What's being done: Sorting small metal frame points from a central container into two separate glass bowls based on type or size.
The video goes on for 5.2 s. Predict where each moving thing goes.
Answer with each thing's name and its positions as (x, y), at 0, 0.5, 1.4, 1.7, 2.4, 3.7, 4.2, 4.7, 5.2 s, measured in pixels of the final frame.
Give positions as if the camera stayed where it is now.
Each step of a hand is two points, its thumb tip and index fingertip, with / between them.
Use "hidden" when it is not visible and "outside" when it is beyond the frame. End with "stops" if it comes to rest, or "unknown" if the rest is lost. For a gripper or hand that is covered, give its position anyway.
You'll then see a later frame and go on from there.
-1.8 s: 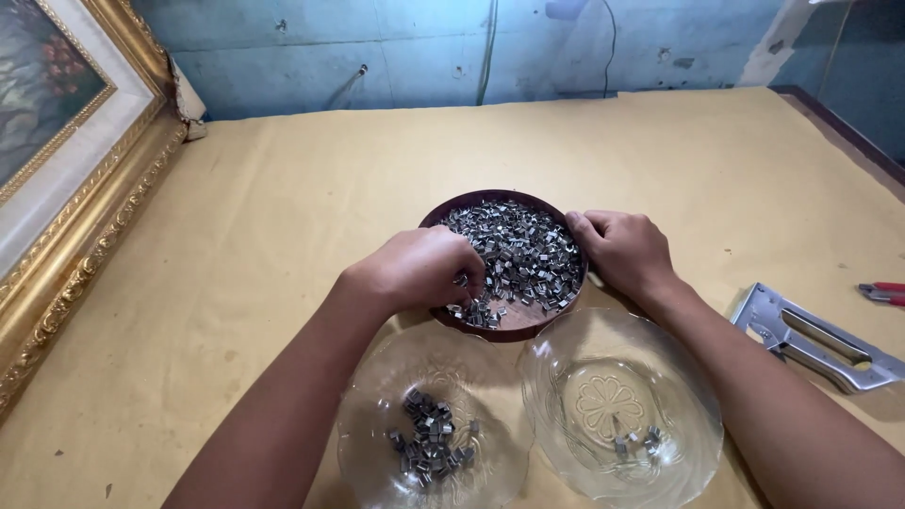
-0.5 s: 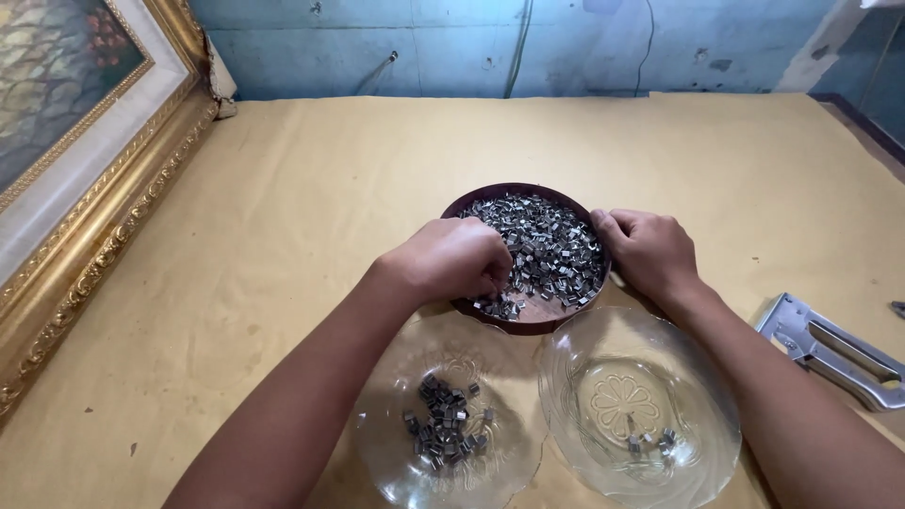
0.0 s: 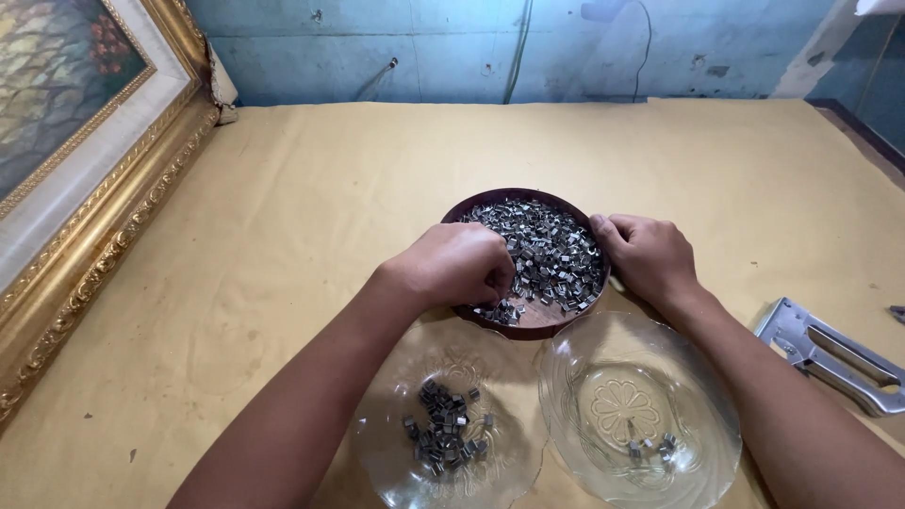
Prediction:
small bunch of metal frame points: hidden hidden hidden hidden (471, 266) hidden hidden (550, 286) (480, 268)
left hand: (494, 299)/(494, 293) (488, 281)/(495, 275) (487, 293)/(491, 285) (485, 293)/(485, 292) (478, 283)/(480, 283) (480, 293)/(490, 288) (494, 305)/(487, 298) (578, 305)/(578, 299) (484, 291)/(486, 285)

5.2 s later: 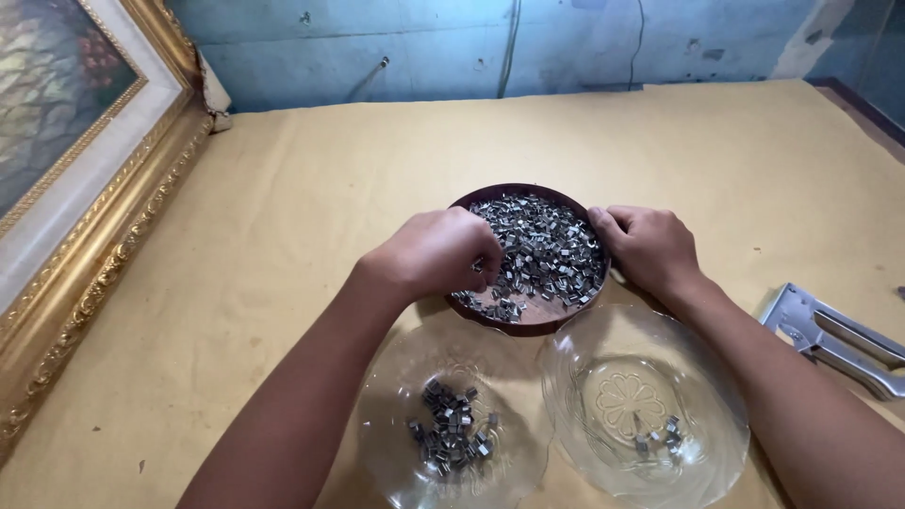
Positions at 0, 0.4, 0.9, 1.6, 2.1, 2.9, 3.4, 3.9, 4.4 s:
small bunch of metal frame points: (478, 264) (476, 270) (481, 261) (488, 247) (505, 258) (540, 282) hidden hidden hidden
left hand: (483, 287)/(485, 281) (486, 299)/(488, 294) (482, 286)/(476, 283) (486, 263)/(493, 257) (473, 284)/(475, 282) (562, 300)/(561, 298) (516, 301)/(501, 324) (538, 305)/(538, 317) (538, 298)/(538, 301)

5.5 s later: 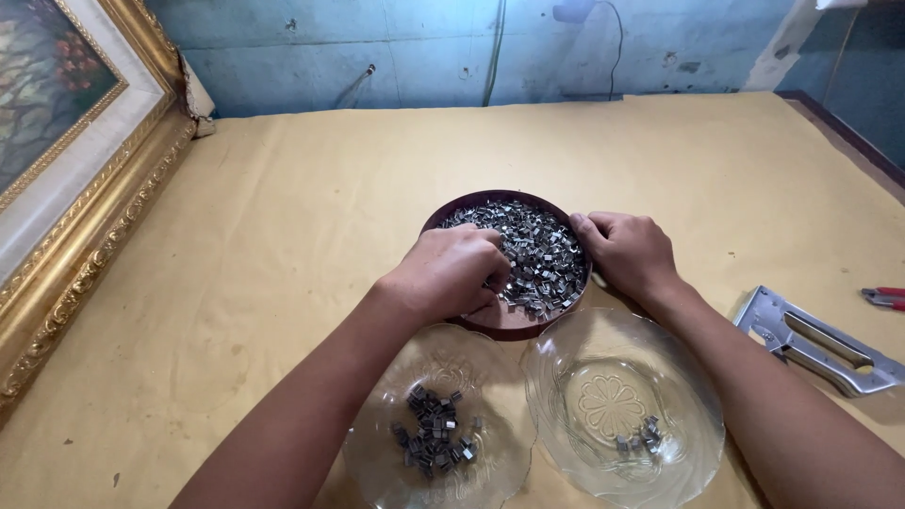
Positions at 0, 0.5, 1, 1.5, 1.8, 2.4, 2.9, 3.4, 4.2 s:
left hand: (490, 304)/(488, 291) (498, 302)/(497, 296) (494, 289)/(480, 286) (494, 294)/(494, 292) (499, 292)/(497, 286) (497, 272)/(497, 267) (462, 294)/(463, 290) (455, 279)/(459, 273) (470, 282)/(468, 280)

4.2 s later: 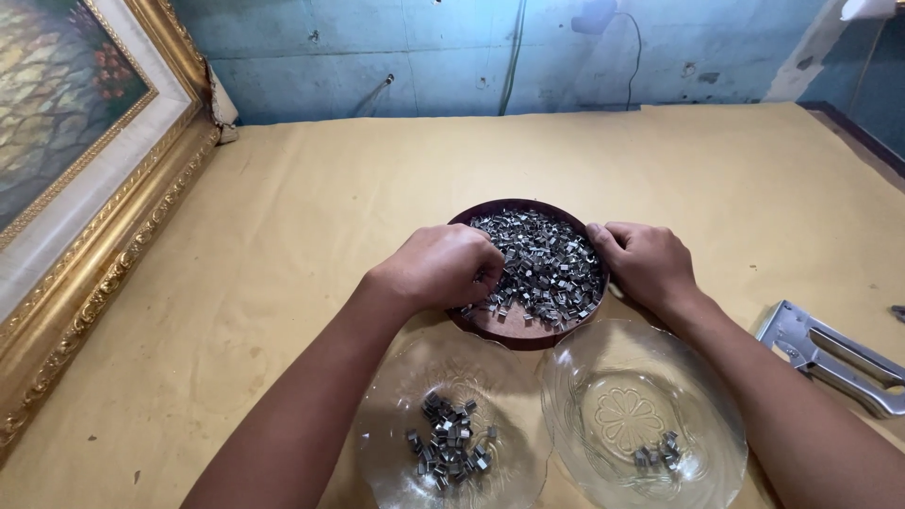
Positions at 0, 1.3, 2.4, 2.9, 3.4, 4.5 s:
left hand: (485, 290)/(483, 288) (479, 299)/(483, 294) (487, 297)/(493, 294) (479, 307)/(486, 299) (502, 286)/(506, 283) (489, 299)/(501, 300)

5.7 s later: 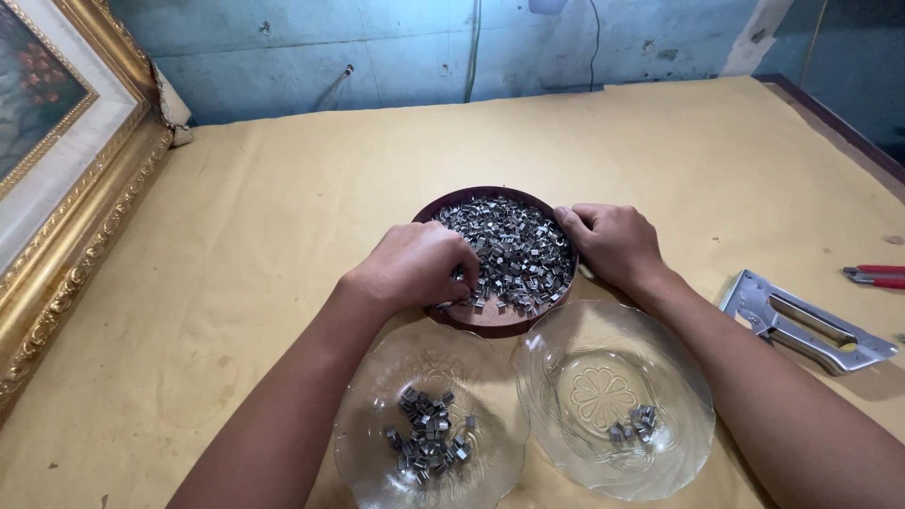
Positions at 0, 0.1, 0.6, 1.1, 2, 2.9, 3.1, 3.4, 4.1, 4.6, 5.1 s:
small bunch of metal frame points: (458, 274) (458, 274) (459, 280) (493, 272) (520, 297) (564, 360) (575, 375) (590, 397) (607, 385) stops
left hand: (461, 292)/(465, 287) (464, 293)/(466, 287) (464, 298)/(463, 290) (513, 289)/(501, 280) (540, 310)/(542, 302) (601, 402)/(608, 391) (621, 424)/(628, 422) (606, 402)/(604, 401) (415, 291)/(428, 277) (410, 264)/(396, 233) (406, 262)/(402, 235)
right hand: (560, 209)/(573, 246) (560, 210)/(573, 246) (558, 210)/(572, 247) (556, 211)/(571, 245) (555, 212)/(570, 244) (565, 212)/(574, 246) (563, 213)/(573, 247) (563, 213)/(572, 246) (556, 208)/(567, 241) (541, 217)/(554, 222) (507, 264)/(497, 249)

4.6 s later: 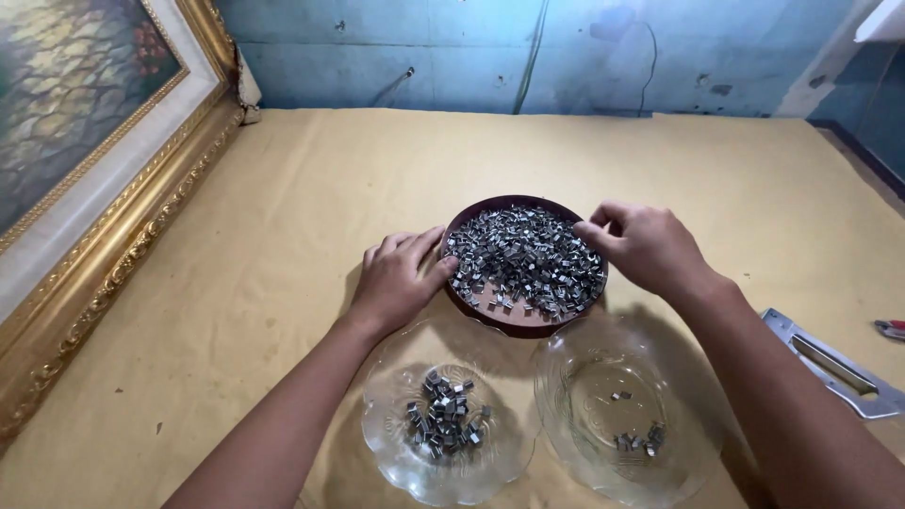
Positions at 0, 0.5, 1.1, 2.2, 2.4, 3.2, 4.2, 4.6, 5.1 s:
pinch of metal frame points: hidden hidden hidden hidden hidden (498, 303) (630, 356) (644, 375) (647, 374)
right hand: (583, 234)/(594, 241) (545, 274)/(537, 258) (494, 292)/(503, 287) (549, 288)/(553, 283) (512, 294)/(506, 291) (505, 313)/(501, 309) (631, 348)/(643, 364) (647, 373)/(658, 373) (664, 377)/(651, 375)

